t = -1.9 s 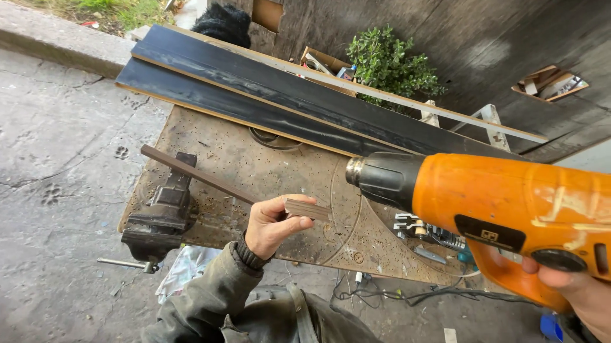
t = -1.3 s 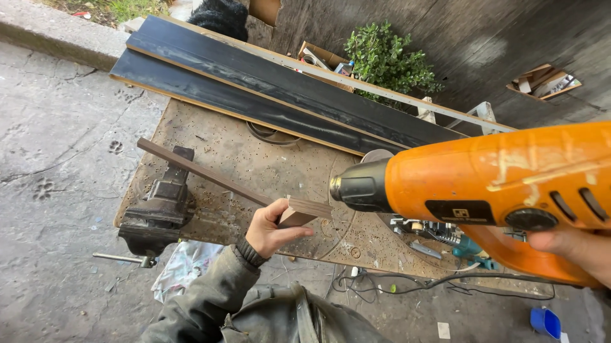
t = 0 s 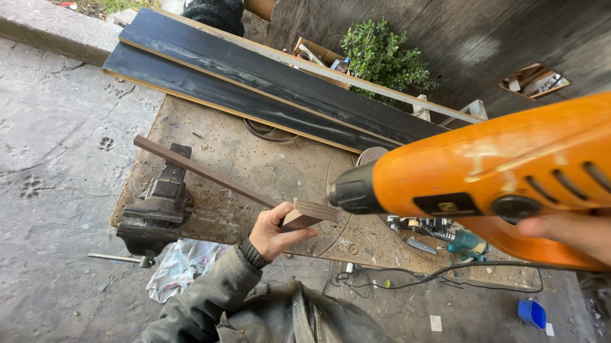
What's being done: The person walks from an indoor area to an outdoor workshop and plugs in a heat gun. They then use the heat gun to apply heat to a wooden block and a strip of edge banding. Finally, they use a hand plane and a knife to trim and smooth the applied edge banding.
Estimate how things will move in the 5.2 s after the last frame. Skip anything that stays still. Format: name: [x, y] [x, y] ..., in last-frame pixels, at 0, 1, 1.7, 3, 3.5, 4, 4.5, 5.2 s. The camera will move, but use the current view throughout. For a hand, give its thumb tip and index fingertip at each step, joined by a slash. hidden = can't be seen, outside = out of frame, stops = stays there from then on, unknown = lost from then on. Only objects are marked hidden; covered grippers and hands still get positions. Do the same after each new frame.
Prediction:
orange heat gun: [487, 171] [336, 182] [339, 170] [326, 183] [323, 185] [319, 184] [318, 178] [320, 177]
wooden slat with edge-banded end: [305, 216] [298, 232] [316, 229] [320, 241] [309, 243] [306, 244] [305, 239] [308, 238]
left hand: [312, 236]/[307, 219] [298, 245]/[302, 229] [311, 243]/[314, 226] [321, 211]/[320, 185] [311, 200]/[322, 183] [304, 199]/[326, 181] [313, 198]/[318, 177] [307, 195]/[325, 175]
right hand: [523, 229]/[513, 185] [348, 223]/[339, 201] [357, 216]/[341, 204] [318, 243]/[313, 222] [312, 243]/[308, 208] [311, 228]/[299, 223] [302, 239]/[300, 217] [304, 223]/[303, 208]

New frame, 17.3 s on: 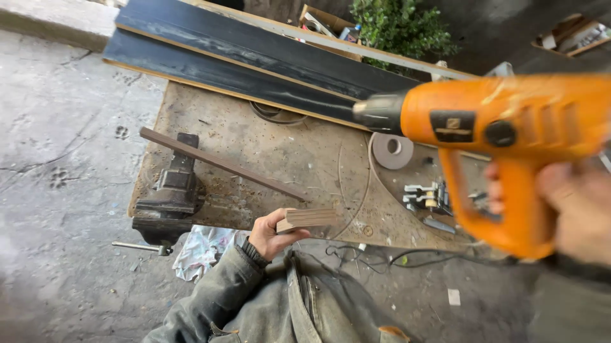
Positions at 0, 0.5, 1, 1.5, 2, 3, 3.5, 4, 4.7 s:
wooden slat with edge-banded end: [298, 221] [291, 212] [295, 196] [316, 221] [334, 256] [344, 265] [343, 262] stops
left hand: [305, 233]/[301, 219] [309, 230]/[305, 222] [310, 224]/[298, 211] [316, 235]/[308, 251] [333, 270]/[317, 280] [345, 277]/[319, 278] [345, 274]/[318, 277] [344, 273]/[317, 278] [342, 269]/[317, 276]

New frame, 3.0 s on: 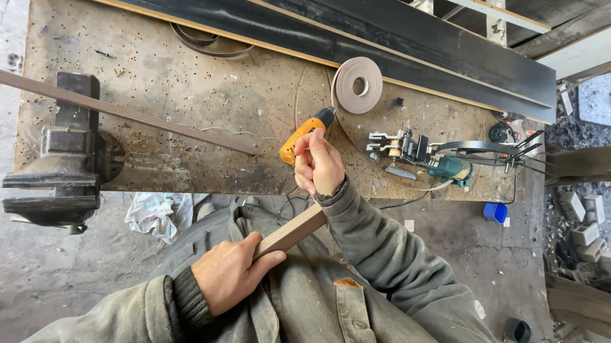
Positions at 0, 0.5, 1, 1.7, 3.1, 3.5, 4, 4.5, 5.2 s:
wooden slat with edge-banded end: [281, 240] [280, 236] [280, 235] [276, 233] [277, 231] stops
left hand: [280, 256]/[253, 255] [280, 252]/[251, 255] [279, 251]/[250, 256] [276, 247]/[249, 255] stops
right hand: [323, 130]/[299, 152] [327, 129]/[299, 131] [331, 130]/[305, 127] [349, 113]/[321, 115] [323, 194]/[304, 184] [319, 209]/[312, 196] [319, 209]/[313, 194] [319, 211]/[312, 183] [306, 208]/[310, 184]

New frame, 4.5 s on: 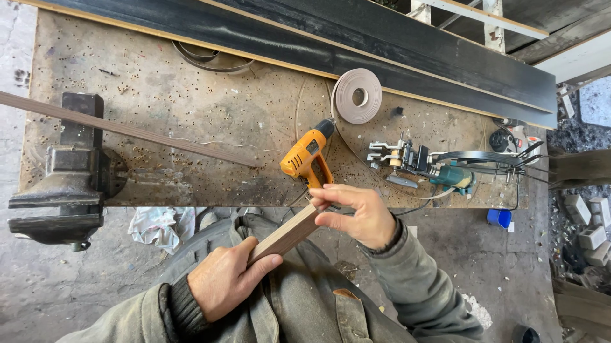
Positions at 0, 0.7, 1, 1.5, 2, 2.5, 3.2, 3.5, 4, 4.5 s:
wooden slat with edge-banded end: [278, 242] [276, 242] [276, 241] [275, 239] [279, 245] [277, 246] [274, 251] [268, 268] [256, 271] [267, 275]
left hand: [276, 260]/[251, 265] [275, 259]/[252, 263] [274, 257]/[251, 261] [273, 256]/[249, 263] [277, 264]/[252, 261] [275, 265]/[250, 267] [269, 270]/[246, 271] [268, 287]/[251, 272] [266, 296]/[261, 240] [269, 296]/[264, 255]
right hand: [319, 225]/[312, 197] [306, 223]/[310, 199] [305, 220]/[308, 198] [303, 218]/[306, 196] [329, 206]/[306, 212] [319, 214]/[312, 218] [321, 232]/[311, 225] [318, 258]/[319, 252] [351, 219]/[303, 212] [324, 235]/[288, 246]

